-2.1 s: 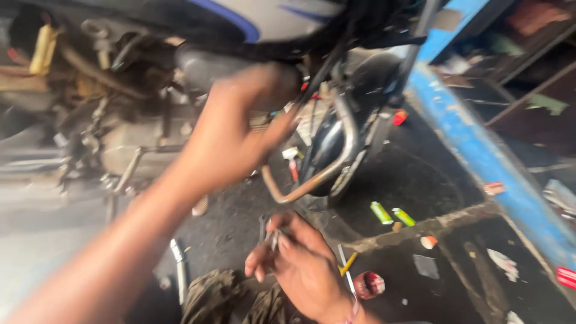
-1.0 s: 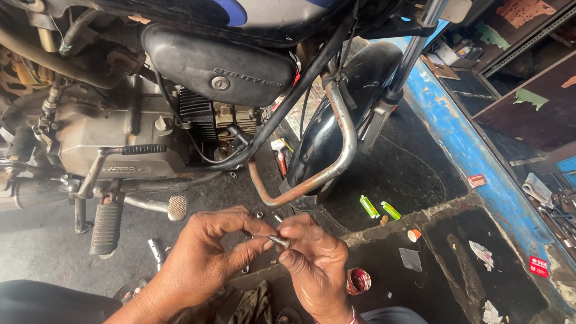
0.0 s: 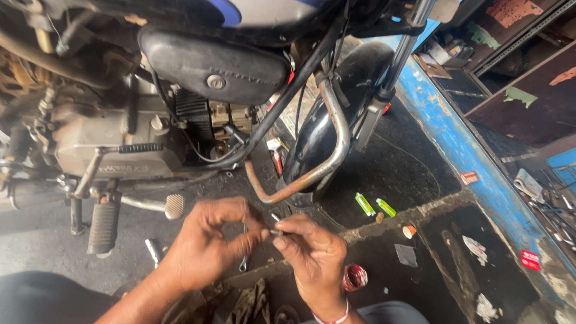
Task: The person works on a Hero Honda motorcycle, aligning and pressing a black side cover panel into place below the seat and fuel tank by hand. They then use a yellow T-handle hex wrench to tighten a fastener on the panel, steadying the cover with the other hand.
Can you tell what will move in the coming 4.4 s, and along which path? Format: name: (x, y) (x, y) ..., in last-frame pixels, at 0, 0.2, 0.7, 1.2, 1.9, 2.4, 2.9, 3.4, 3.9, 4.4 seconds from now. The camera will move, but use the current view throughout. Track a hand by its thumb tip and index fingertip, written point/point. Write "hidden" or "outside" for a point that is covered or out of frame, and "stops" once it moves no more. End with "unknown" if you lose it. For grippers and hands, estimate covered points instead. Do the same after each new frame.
black plastic side cover with keyhole: (214, 67) (214, 67) (214, 67) (204, 67) (203, 66) (206, 64) (206, 64) (203, 67) (206, 68) (201, 69)
left hand: (267, 235)/(264, 235) (252, 187)/(251, 198) (237, 128)/(235, 88) (250, 93)/(248, 56) (251, 76)/(251, 45) (257, 72)/(253, 44) (255, 69)/(255, 51) (260, 66)/(259, 46) (262, 72)/(257, 53) (258, 73)/(256, 46)
right hand: (278, 240)/(280, 227) (281, 212)/(287, 199) (294, 60)/(295, 60) (318, 56)/(306, 45) (277, 52)/(276, 42) (274, 49)/(273, 41) (279, 50)/(278, 43) (281, 53)/(284, 41) (282, 48)/(280, 37) (280, 52)/(281, 42)

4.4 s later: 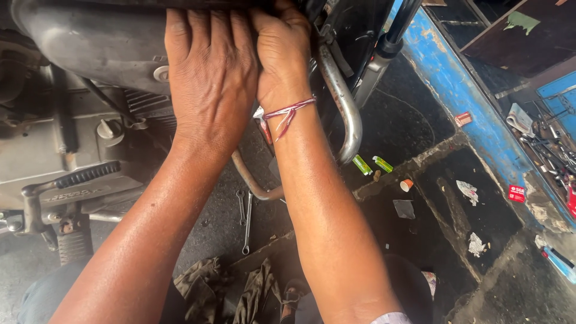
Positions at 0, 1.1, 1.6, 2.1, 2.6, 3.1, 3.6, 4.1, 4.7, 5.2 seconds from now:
black plastic side cover with keyhole: (148, 43) (135, 45) (134, 47) (140, 50) (144, 55) (153, 57) (152, 59) (149, 60) (151, 58) (154, 61)
left hand: (228, 47)/(220, 7) (232, 55)/(218, 12) (234, 59)/(217, 11) (240, 66)/(223, 11) (236, 71)/(212, 14) (247, 78)/(221, 25) (244, 82)/(220, 31) (239, 86)/(217, 27) (237, 87)/(217, 23) (228, 92)/(223, 39)
right hand: (254, 8)/outside (251, 16)/(256, 4) (252, 11)/outside (255, 18)/(257, 1) (260, 15)/outside (260, 19)/(259, 7) (260, 18)/(260, 3) (257, 14)/(257, 1) (253, 12)/outside (260, 19)/outside

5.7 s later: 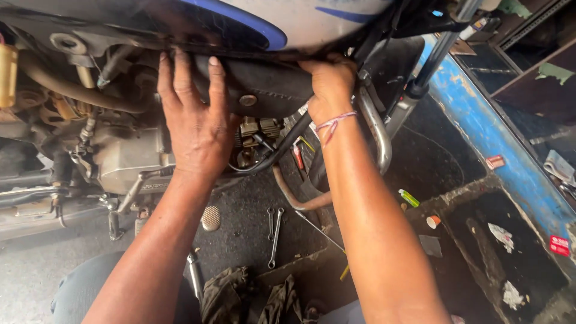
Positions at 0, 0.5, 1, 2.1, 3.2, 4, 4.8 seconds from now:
black plastic side cover with keyhole: (243, 86) (244, 86) (245, 86) (243, 81) (246, 84) (253, 88) (256, 90)
left hand: (236, 114)/(214, 62) (243, 114)/(214, 65) (222, 111)/(215, 66) (291, 90)/(298, 61) (292, 86)/(292, 64) (302, 98)/(298, 61) (298, 104)/(295, 61)
right hand: (302, 58)/(314, 49) (304, 60)/(305, 47) (312, 59)/(308, 47) (310, 71)/(304, 55) (309, 70)/(300, 59) (312, 70)/(310, 53) (315, 70)/(315, 58)

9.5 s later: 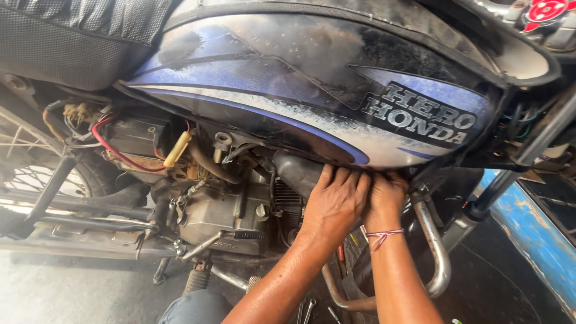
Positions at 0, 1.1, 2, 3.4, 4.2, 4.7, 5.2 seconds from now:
left hand: (357, 192)/(360, 170) (355, 198)/(358, 171) (334, 202)/(355, 172) (352, 183)/(355, 165) (349, 185)/(360, 169) (352, 183)/(361, 169) (353, 182)/(360, 170)

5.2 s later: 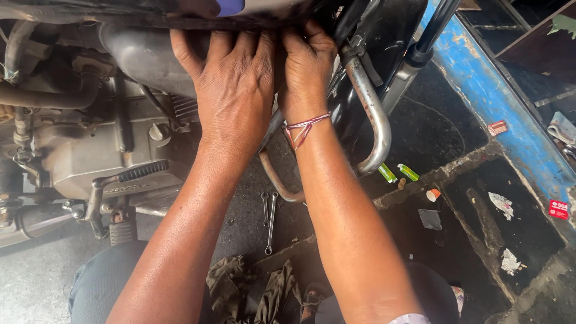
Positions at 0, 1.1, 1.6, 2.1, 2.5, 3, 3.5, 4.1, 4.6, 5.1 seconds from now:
left hand: (254, 54)/(261, 31) (263, 51)/(260, 26) (259, 52)/(261, 28) (256, 59)/(260, 26) (255, 61)/(259, 32) (252, 65)/(254, 28) (248, 61)/(252, 31) (247, 61)/(252, 29) (241, 90)/(150, 68) (208, 72)/(164, 62)
right hand: (284, 26)/(280, 13) (282, 27)/(277, 17) (282, 28)/(275, 20) (281, 26)/(275, 14) (279, 28)/(274, 16) (274, 27)/(273, 19) (277, 27)/(274, 22) (279, 21)/(280, 18) (268, 24)/(272, 24) (261, 24)/(287, 20)

